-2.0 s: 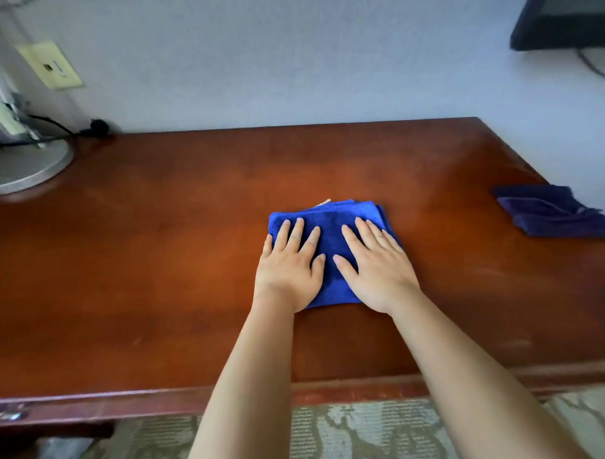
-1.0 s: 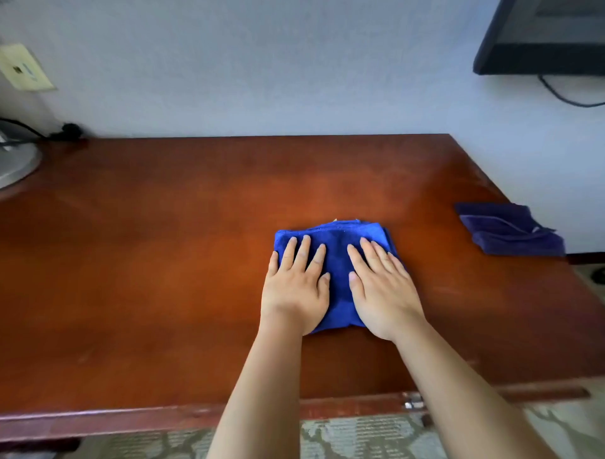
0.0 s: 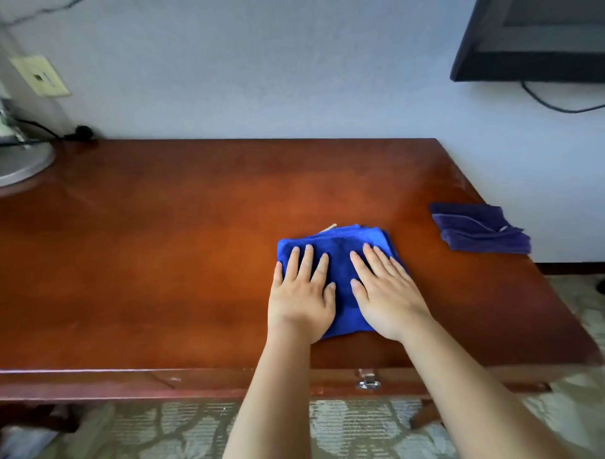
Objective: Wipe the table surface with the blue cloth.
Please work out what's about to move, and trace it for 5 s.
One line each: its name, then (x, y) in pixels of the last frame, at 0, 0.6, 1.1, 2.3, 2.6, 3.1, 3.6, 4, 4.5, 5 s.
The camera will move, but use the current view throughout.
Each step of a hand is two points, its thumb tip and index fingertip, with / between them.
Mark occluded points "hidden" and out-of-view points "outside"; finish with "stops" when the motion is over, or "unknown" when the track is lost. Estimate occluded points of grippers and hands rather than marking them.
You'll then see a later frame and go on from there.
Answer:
blue cloth: (341, 281) (356, 266) (350, 231) (372, 253) (362, 217) (348, 180) (343, 152) (344, 157) (355, 180) (354, 156)
left hand: (334, 274)/(324, 247) (344, 260)/(340, 232) (343, 227)/(337, 204) (363, 247)/(360, 220) (355, 212)/(351, 191) (341, 175)/(338, 159) (338, 147)/(336, 134) (339, 153)/(336, 140) (348, 175)/(343, 159) (348, 150)/(346, 137)
right hand: (352, 274)/(354, 242) (370, 261)/(366, 231) (361, 225)/(363, 201) (384, 245)/(385, 219) (370, 211)/(374, 188) (355, 175)/(358, 157) (349, 147)/(354, 132) (351, 153)/(356, 139) (363, 173)/(365, 158) (362, 150)/(365, 136)

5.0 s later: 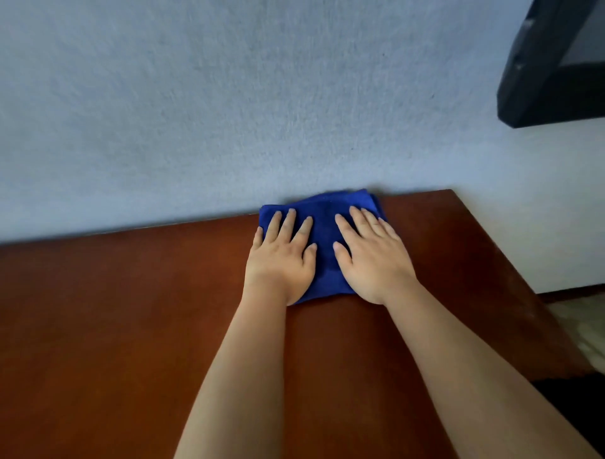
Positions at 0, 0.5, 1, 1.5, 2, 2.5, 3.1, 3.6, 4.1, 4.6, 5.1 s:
blue cloth: (324, 245) (334, 254) (358, 314) (356, 235) (374, 251) (400, 277) (411, 223) (454, 296) (431, 244) (432, 232) (451, 312)
left hand: (312, 239)/(307, 209) (321, 251)/(316, 219) (344, 310)/(334, 267) (345, 227)/(341, 199) (361, 246)/(355, 214) (390, 271)/(382, 234) (403, 217)/(396, 190) (444, 292)/(432, 251) (424, 238)/(415, 208) (425, 225)/(419, 197) (444, 311)/(431, 268)
right hand: (336, 238)/(339, 205) (347, 250)/(352, 216) (371, 308)/(373, 262) (366, 228)/(372, 196) (390, 246)/(392, 213) (416, 272)/(418, 232) (425, 218)/(432, 189) (469, 293)/(475, 250) (444, 238)/(449, 205) (446, 227)/(457, 198) (469, 309)/(473, 262)

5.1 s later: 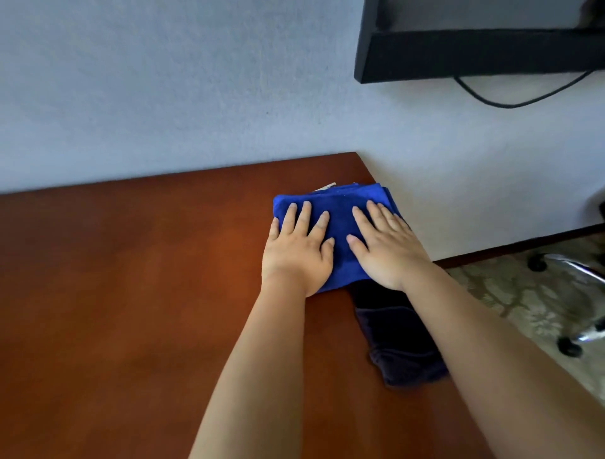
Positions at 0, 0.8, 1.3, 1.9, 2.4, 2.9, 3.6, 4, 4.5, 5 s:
blue cloth: (338, 237) (317, 176) (293, 217) (265, 240) (266, 187) (252, 226) (236, 351) (229, 264) (230, 222) (224, 318)
left hand: (330, 233)/(325, 204) (309, 170)/(309, 150) (282, 214)/(279, 187) (253, 236)/(252, 206) (255, 181)/(255, 159) (241, 225)/(238, 197) (217, 350)/(211, 301) (215, 260)/(214, 227) (216, 221)/(214, 194) (206, 322)/(201, 278)
right hand: (350, 231)/(357, 199) (326, 169)/(333, 147) (300, 211)/(309, 184) (273, 231)/(280, 200) (274, 178)/(280, 155) (260, 219)/(268, 190) (244, 343)/(248, 288) (236, 256)/(242, 218) (237, 218)/(245, 189) (235, 313)/(243, 265)

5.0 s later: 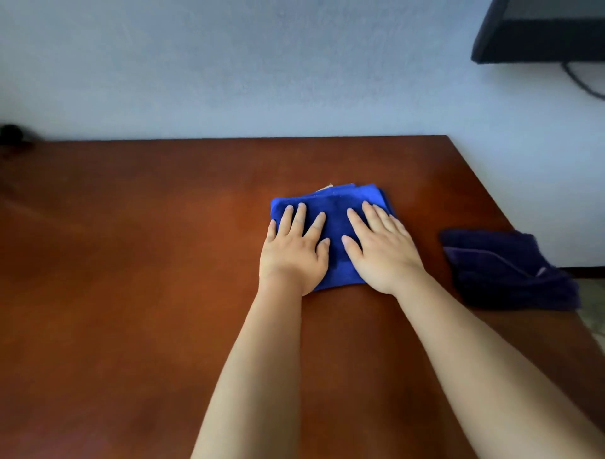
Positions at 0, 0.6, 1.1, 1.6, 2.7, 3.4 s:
blue cloth: (334, 237) (359, 332) (345, 258) (414, 395) (539, 443) (541, 379)
left hand: (325, 234)/(320, 206) (344, 328)/(338, 283) (335, 257)/(330, 225) (401, 397)/(386, 338) (524, 438)/(499, 369) (536, 383)/(515, 326)
right hand: (345, 233)/(351, 202) (369, 328)/(373, 278) (355, 255)/(361, 219) (433, 398)/(432, 333) outside/(550, 375) (570, 388)/(568, 329)

